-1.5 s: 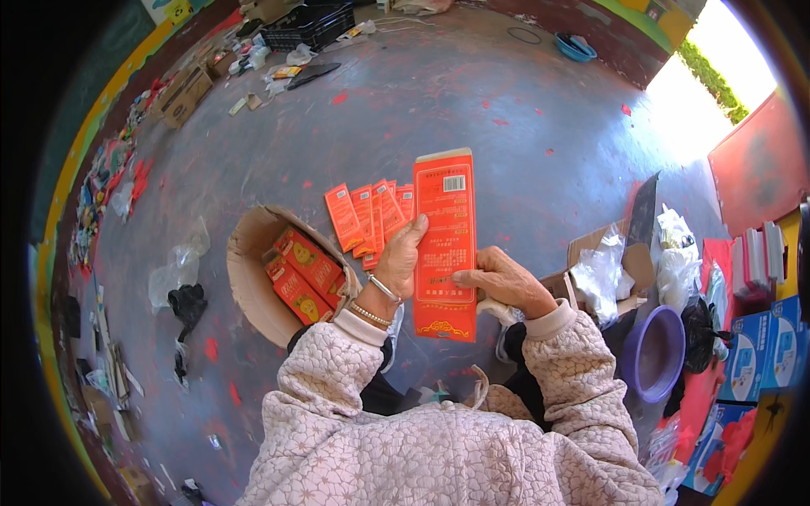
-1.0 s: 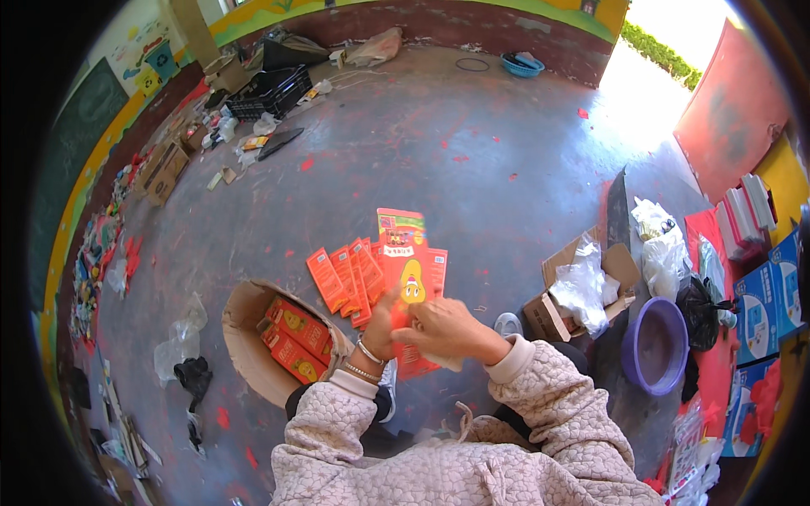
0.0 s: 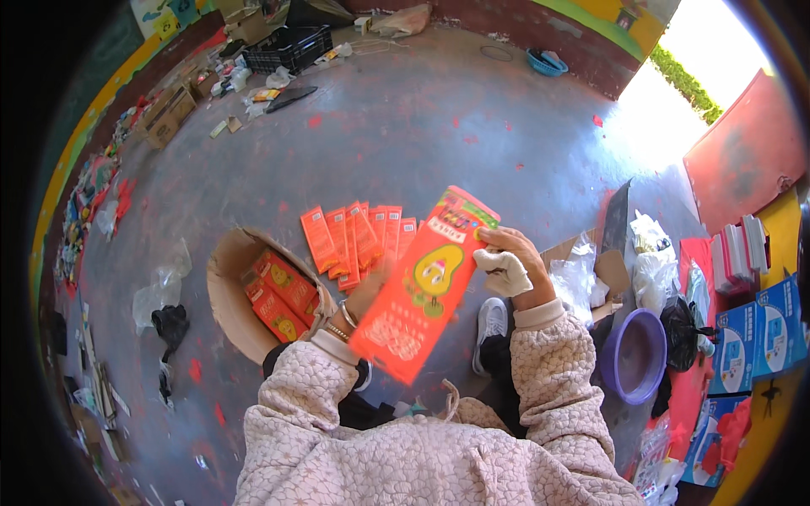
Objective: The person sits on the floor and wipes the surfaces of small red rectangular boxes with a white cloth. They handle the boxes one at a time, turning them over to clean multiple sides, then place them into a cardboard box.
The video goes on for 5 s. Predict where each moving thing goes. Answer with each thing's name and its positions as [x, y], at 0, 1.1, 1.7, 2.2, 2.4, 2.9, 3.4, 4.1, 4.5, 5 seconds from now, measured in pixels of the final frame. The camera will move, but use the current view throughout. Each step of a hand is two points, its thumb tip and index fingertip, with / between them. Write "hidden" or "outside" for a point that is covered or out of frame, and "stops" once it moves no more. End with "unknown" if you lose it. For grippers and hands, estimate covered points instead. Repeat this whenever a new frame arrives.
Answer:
red box with yellow cartoon: [427, 283] [425, 271] [433, 306] [405, 266] [405, 263] [437, 322] [401, 265] [418, 246] [412, 226] [401, 232]
white cloth: [502, 271] [425, 285] [444, 260] [454, 282] [442, 288] [459, 238] [459, 265] [479, 311] [457, 304] [453, 303]
left hand: [396, 257]/[447, 266] [425, 287]/[434, 264] [429, 317]/[447, 295] [382, 234]/[412, 236] [386, 236]/[415, 242] [445, 322]/[453, 312] [381, 235]/[407, 237] [402, 228]/[425, 230] [405, 235]/[400, 230] [387, 240]/[385, 224]
right hand: [481, 264]/[484, 237] [432, 273]/[424, 262] [455, 236]/[456, 230] [458, 258]/[463, 255] [441, 270]/[447, 269] [470, 215]/[474, 214] [461, 242]/[466, 245] [455, 289]/[454, 281] [431, 268]/[426, 268] [425, 264]/[418, 265]

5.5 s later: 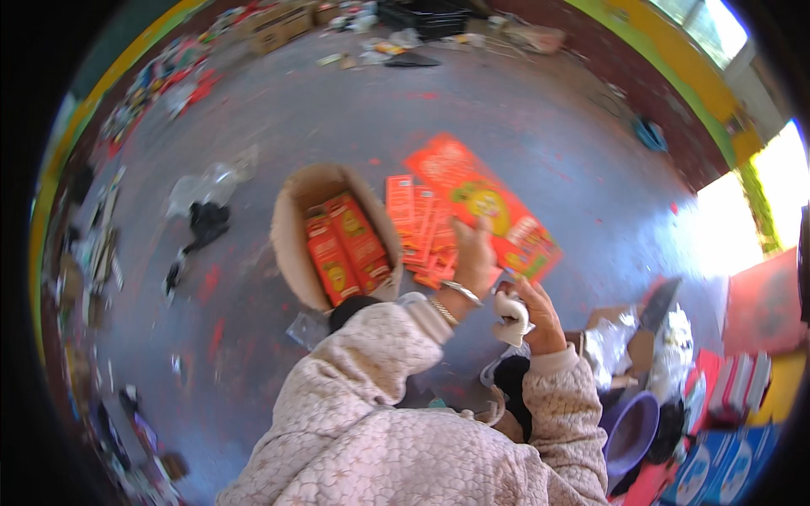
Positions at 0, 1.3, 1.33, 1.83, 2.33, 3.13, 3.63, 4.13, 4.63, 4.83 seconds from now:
red box with yellow cartoon: [483, 209] [429, 197] [395, 189] [325, 249] stops
white cloth: [511, 319] [599, 293] [602, 295] [568, 303] [549, 302] [556, 311] [539, 278] [476, 309] [451, 299] [454, 300]
left hand: [482, 211]/[475, 204] [441, 245]/[443, 232] [410, 233]/[414, 219] [333, 262]/[328, 260] [333, 258]/[317, 256] [330, 268]/[317, 256] [485, 342]/[503, 304] [466, 365]/[475, 352] [461, 362]/[468, 347] [457, 361]/[466, 346]
right hand: [524, 276]/[505, 285] [615, 236]/[586, 235] [613, 238]/[587, 236] [570, 266]/[560, 263] [550, 254]/[541, 266] [555, 277]/[552, 265] [541, 260]/[542, 256] [478, 289]/[490, 297] [455, 273]/[474, 285] [460, 280]/[471, 286]

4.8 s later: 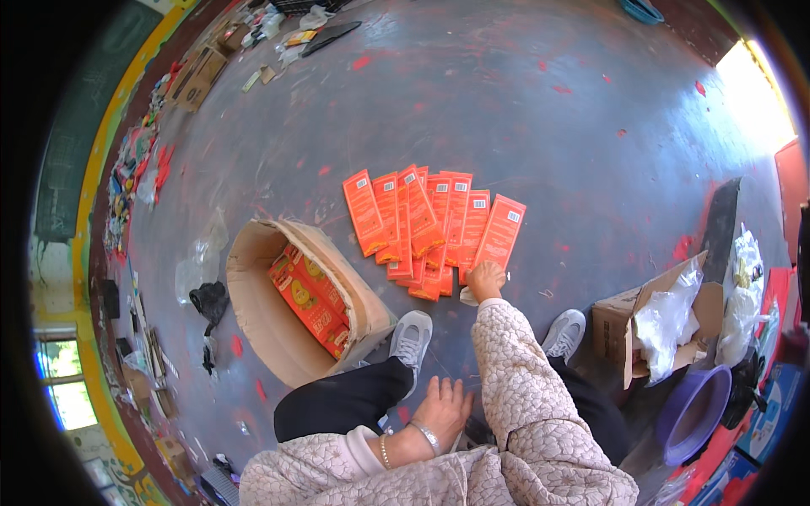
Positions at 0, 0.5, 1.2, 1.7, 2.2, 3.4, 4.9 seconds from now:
red box with yellow cartoon: [499, 237] [515, 249] [408, 313] [417, 322] [456, 372] [434, 348] [458, 399]
white cloth: [470, 296] [523, 287] [524, 420] [425, 405] [551, 340] [422, 461] [559, 345]
left hand: [458, 414]/[469, 390] [470, 416]/[483, 393] [374, 313]/[438, 269] [383, 304]/[450, 278] [453, 378]/[494, 338] [361, 299]/[449, 296] [459, 391]/[480, 353]
right hand: [470, 271]/[486, 272] [523, 281]/[524, 278] [482, 383]/[457, 363] [455, 384]/[462, 374] [594, 319]/[595, 318] [421, 448]/[431, 449] [580, 282]/[544, 299]

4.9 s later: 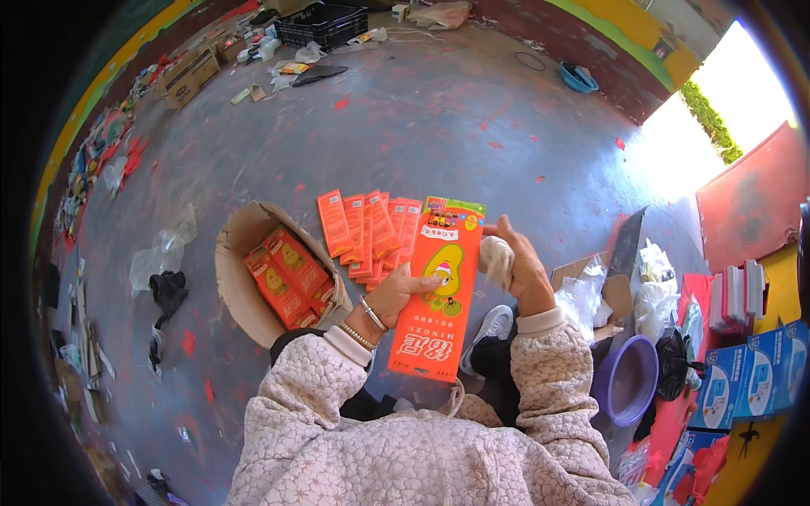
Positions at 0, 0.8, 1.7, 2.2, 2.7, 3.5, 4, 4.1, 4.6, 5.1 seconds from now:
red box with yellow cartoon: [439, 287] [438, 275] [436, 260] [453, 288] [449, 294] [426, 262] [429, 266] [427, 261] [450, 265] [473, 276]
white cloth: [496, 261] [516, 227] [518, 219] [520, 214] [511, 206] [498, 244] [521, 237] [523, 236] [470, 268] [478, 269]
left hand: [440, 278]/[448, 264] [428, 278]/[464, 262] [405, 251]/[449, 246] [438, 291]/[470, 283] [430, 263]/[469, 276] [403, 237]/[437, 244] [408, 248]/[436, 251] [407, 240]/[438, 244] [446, 255]/[457, 246] [467, 267]/[479, 253]
right hand: [502, 217]/[483, 234] [530, 200]/[514, 207] [405, 311]/[413, 300] [532, 200]/[540, 205] [524, 191]/[532, 194] [490, 238]/[494, 240] [538, 215]/[527, 215] [531, 220]/[523, 218] [481, 250]/[473, 237] [501, 248]/[494, 228]

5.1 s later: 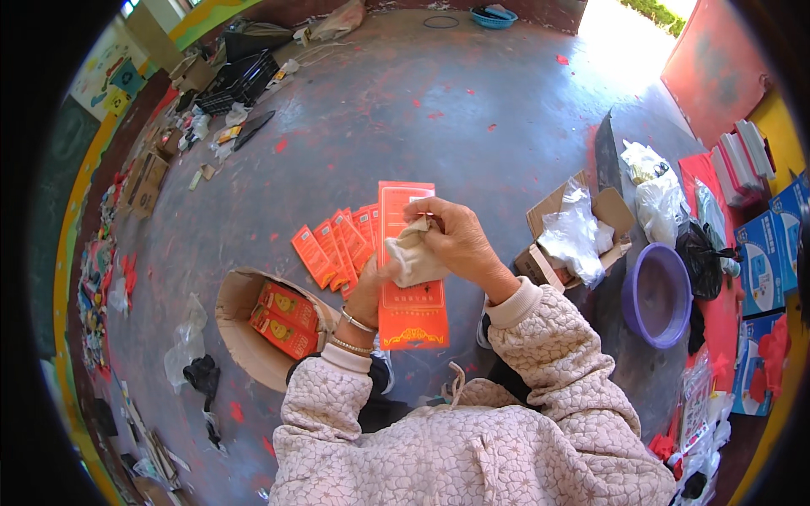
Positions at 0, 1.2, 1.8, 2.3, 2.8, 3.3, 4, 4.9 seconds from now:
red box with yellow cartoon: [411, 264] [444, 255] [398, 235] [414, 247] [386, 251] [304, 260] [242, 320] [312, 325]
white cloth: [414, 256] [414, 237] [419, 301] [420, 223] [439, 227] [463, 220] [426, 245] [419, 259]
left hand: [397, 260]/[412, 238] [398, 241]/[427, 220] [360, 217]/[411, 211] [394, 237]/[419, 224] [376, 233]/[407, 226] [309, 245]/[316, 222] [259, 316]/[258, 314] [328, 334]/[319, 343]
right hand: [428, 225]/[414, 208] [421, 242]/[405, 204] [419, 300]/[393, 286] [425, 231]/[408, 199] [449, 239]/[428, 221] [474, 190]/[457, 195] [427, 218]/[417, 222] [416, 239]/[410, 244]

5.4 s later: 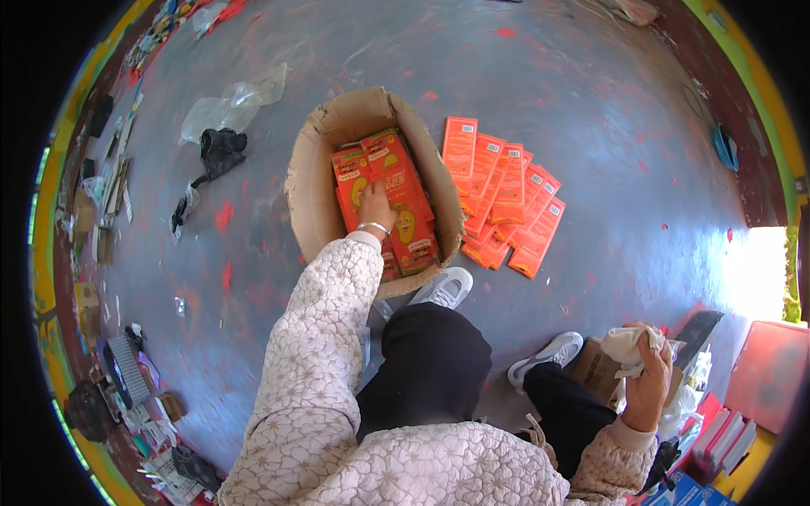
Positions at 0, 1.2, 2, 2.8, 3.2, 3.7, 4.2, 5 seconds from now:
red box with barcode: [509, 182] [509, 182] [508, 194] [642, 235] [652, 265] [646, 325] [632, 374] [592, 303]
white cloth: [629, 348] [621, 287] hidden [624, 303] [614, 371] [606, 371] [702, 320] [653, 354]
left hand: [400, 212]/[383, 183] [559, 292]/[578, 245] [511, 365]/[528, 344] [559, 307]/[561, 296] [631, 237]/[643, 248] [646, 295]/[649, 316] [629, 354]/[621, 358] [601, 265]/[606, 268]
right hand: [648, 336]/[638, 328] [628, 257]/[619, 264] [501, 236]/[501, 236] [635, 284]/[626, 280] [635, 336]/[622, 329] [598, 371]/[610, 363] [706, 315]/[716, 316] [673, 336]/[666, 326]

